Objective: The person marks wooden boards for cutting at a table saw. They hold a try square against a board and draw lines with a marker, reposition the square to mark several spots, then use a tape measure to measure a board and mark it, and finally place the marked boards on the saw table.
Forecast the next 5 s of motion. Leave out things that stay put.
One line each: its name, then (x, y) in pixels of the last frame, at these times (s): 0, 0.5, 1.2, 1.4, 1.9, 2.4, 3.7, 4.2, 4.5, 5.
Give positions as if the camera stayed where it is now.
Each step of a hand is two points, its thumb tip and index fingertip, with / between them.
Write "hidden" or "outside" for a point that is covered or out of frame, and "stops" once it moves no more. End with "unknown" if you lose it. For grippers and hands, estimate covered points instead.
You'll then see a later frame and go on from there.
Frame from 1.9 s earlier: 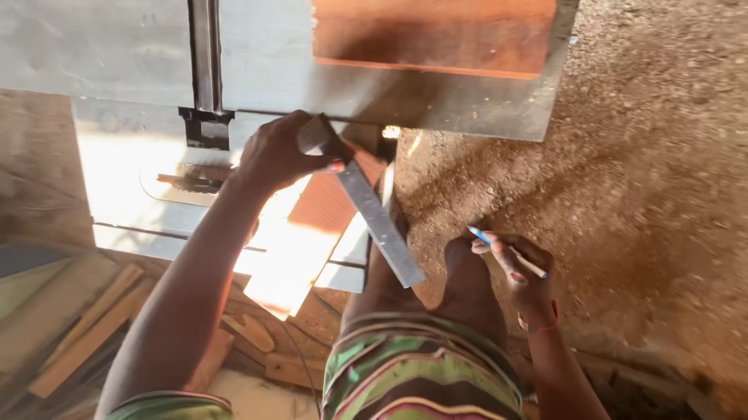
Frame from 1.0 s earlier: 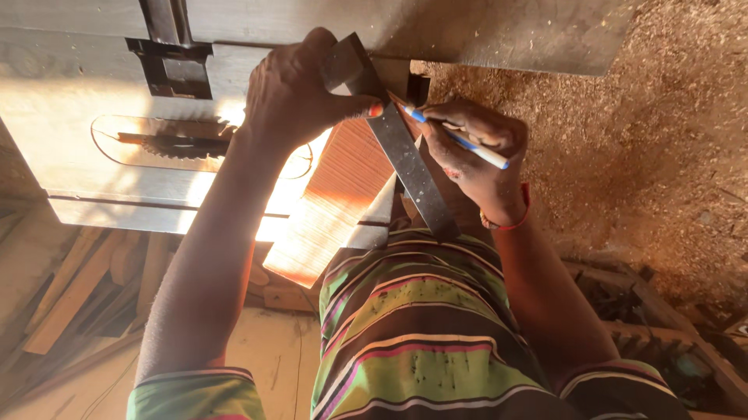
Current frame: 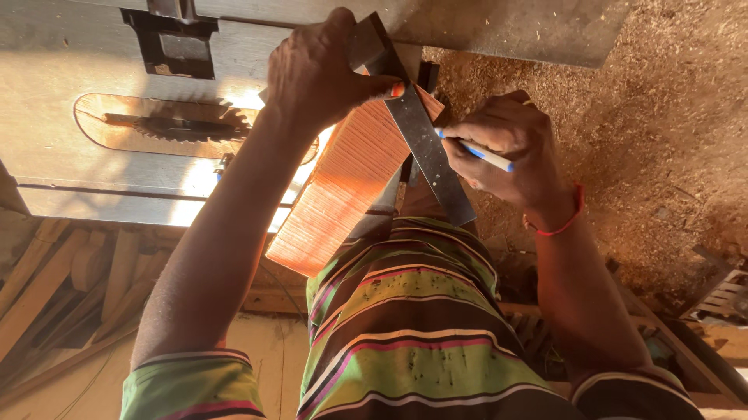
metal try square: (406, 111) (410, 112) outside outside stops
blue and white marker pen: (475, 149) (503, 177) outside outside outside (507, 35) outside outside outside (482, 5)
blue tape measure: (224, 167) (224, 167) (224, 167) (224, 167) (224, 167) (224, 167) (272, 257) (323, 188) (313, 186) (325, 190)
reddish-brown wooden board: outside outside outside outside (398, 53) (342, 188) stops
left hand: (395, 93)/(344, 46) (386, 83)/(351, 45) (309, 10)/(280, 6) outside (276, 147)/(261, 156) (298, 278)/(277, 270) (289, 246)/(280, 241) (346, 173)/(319, 179) (334, 178)/(307, 174) (335, 174)/(329, 182)
right hand: (437, 128)/(443, 128) (480, 169)/(483, 158) outside outside outside (472, 41)/(460, 27) (436, 0)/outside (400, 30)/(405, 12) (402, 30)/(407, 9) (436, 20)/(432, 15)

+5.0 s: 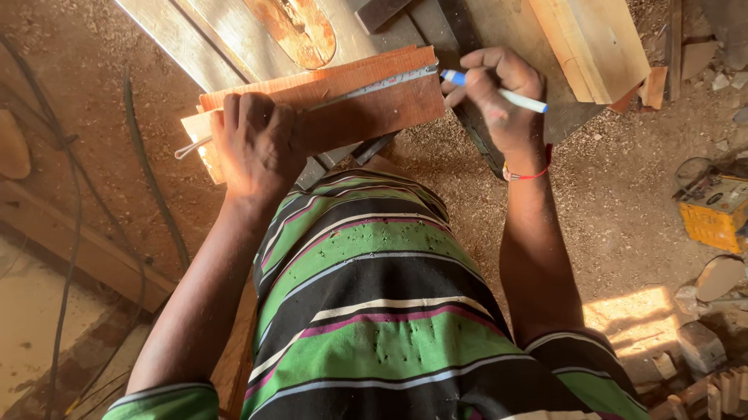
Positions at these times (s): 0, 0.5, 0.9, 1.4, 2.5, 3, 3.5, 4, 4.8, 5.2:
metal try square: (450, 18) (450, 18) (450, 18) (450, 18) (450, 18) (451, 49) (397, 101) (409, 125) (402, 146) (403, 147)
blue and white marker pen: (493, 91) (474, 90) (478, 95) (470, 106) (497, 102) (487, 119) (416, 209) (424, 214) (441, 137) (443, 176)
blue tape measure: (269, 126) (264, 121) (268, 124) (274, 128) hidden hidden (216, 56) stops
left hand: (299, 116)/(288, 118) (297, 111)/(291, 117) (302, 115)/(296, 123) (309, 117)/(302, 125) (243, 54)/(218, 38) (278, 53)/(264, 10) (362, 74)/(364, 68) (382, 117)/(353, 90) (390, 117)/(358, 87) (391, 118)/(360, 86)
right hand: (464, 75)/(462, 71) (444, 83)/(446, 83) (448, 89)/(450, 93) (442, 102)/(442, 99) (463, 118)/(491, 89) (470, 129)/(494, 109) (392, 197)/(409, 188) (398, 208)/(420, 190) (426, 127)/(428, 112) (427, 161)/(428, 154)

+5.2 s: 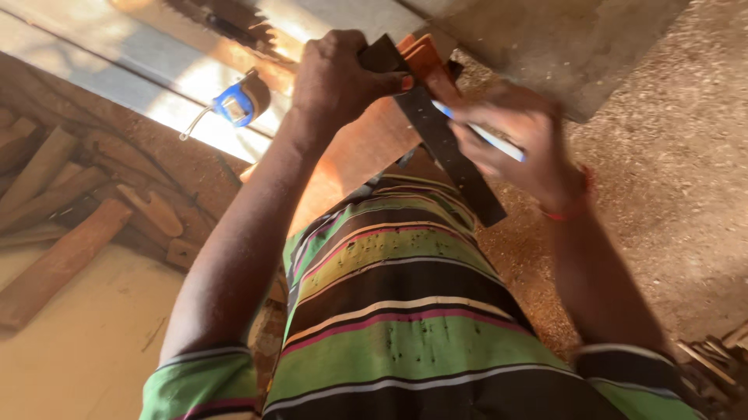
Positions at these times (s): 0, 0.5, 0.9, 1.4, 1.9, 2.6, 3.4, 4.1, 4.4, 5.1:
metal try square: (424, 117) (424, 119) (356, 98) (463, 211) (424, 164) (394, 167) (325, 188) (358, 197) (356, 176) (331, 185)
blue and white marker pen: (479, 131) (439, 70) (571, 133) (549, 114) (517, 120) (537, 100) (405, 143) (560, 124) (547, 105) (539, 99)
left hand: (408, 85)/(367, 65) (400, 84)/(359, 69) outside/(370, 0) (405, 165)/(392, 141) (377, 165)/(354, 135) (383, 168)/(367, 142) (382, 168)/(362, 145) (362, 139)/(345, 119) (353, 119)/(348, 101) (350, 114)/(346, 104)
right hand: (455, 122)/(453, 114) (420, 73)/(422, 67) (532, 127)/(530, 93) (519, 84)/(514, 78) (492, 105)/(487, 92) (511, 95)/(517, 82) (402, 129)/(409, 124) (525, 95)/(516, 106) (507, 66)/(511, 91) (512, 61)/(515, 82)

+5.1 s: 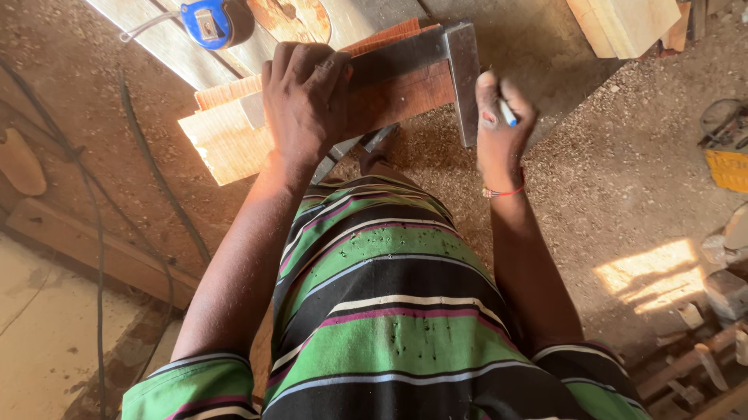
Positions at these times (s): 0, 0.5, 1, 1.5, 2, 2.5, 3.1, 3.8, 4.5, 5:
metal try square: (397, 61) (392, 62) (391, 64) (395, 64) (403, 76) (404, 98) (402, 97) (401, 107) (403, 107) (388, 110)
blue and white marker pen: (505, 108) (461, 91) (468, 84) (536, 69) (512, 108) (505, 128) (504, 129) (499, 147) (502, 84) (403, 114)
left hand: (346, 69)/(346, 56) (347, 70)/(348, 56) (345, 67)/(346, 58) (347, 71)/(348, 61) (357, 122)/(351, 89) (346, 136)/(346, 103) (351, 141)/(340, 107) (354, 146)/(339, 109) stops
right hand: (491, 70)/(488, 90) (437, 80)/(435, 80) (436, 74)/(438, 71) (505, 59)/(503, 50) (482, 82)/(477, 80) (478, 102)/(475, 101) (476, 103)/(474, 102) (476, 121)/(475, 118) (469, 80)/(473, 85) (398, 95)/(406, 93)

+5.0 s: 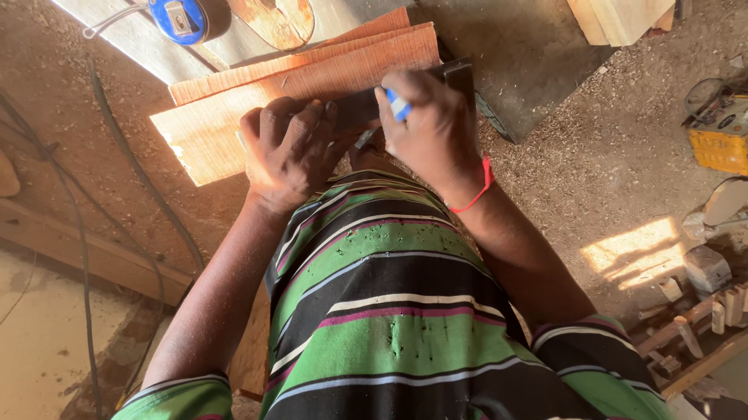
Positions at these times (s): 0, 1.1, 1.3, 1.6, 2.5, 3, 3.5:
metal try square: (380, 99) (382, 94) (389, 78) (403, 85) (399, 73) stops
blue and white marker pen: (396, 104) (492, 114) (483, 146) (469, 158) (468, 89) (448, 58) (459, 72)
left hand: (349, 139)/(330, 102) (352, 144)/(320, 91) (362, 116)/(301, 39) (402, 100)/outside (417, 96)/outside (424, 96)/outside (422, 91)/outside
right hand: (390, 83)/(399, 81) (458, 103)/(448, 98) (462, 133)/(444, 128) (442, 140)/(434, 133) (448, 74)/(448, 66) (420, 48)/(422, 41) (434, 59)/(437, 54)

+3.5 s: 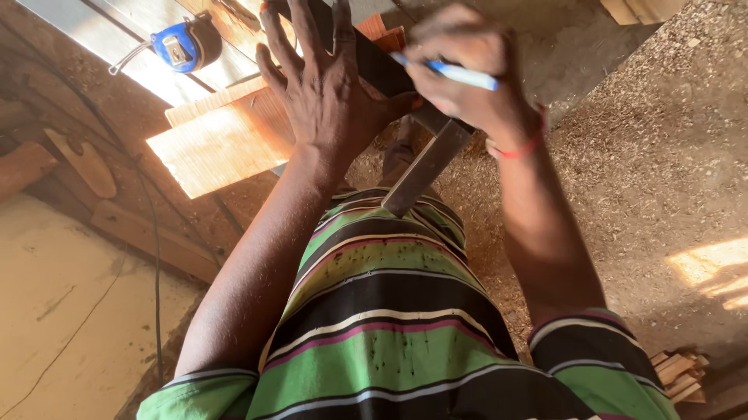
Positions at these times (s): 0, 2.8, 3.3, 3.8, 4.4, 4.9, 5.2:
metal try square: (389, 76) hidden hidden outside outside stops
blue and white marker pen: (448, 72) (462, 125) (451, 143) (690, 169) outside (429, 54) (436, 59)
blue tape measure: (180, 48) (180, 48) (180, 48) (180, 48) (180, 48) (224, 23) outside
pale wooden board: (649, 9) hidden hidden hidden outside (329, 127) (288, 125)
right hand: (418, 61)/(420, 55) (440, 102)/(439, 94) (441, 113)/(441, 119) (666, 148)/(690, 124) outside (426, 118)/(401, 49) (388, 152)/(385, 51)

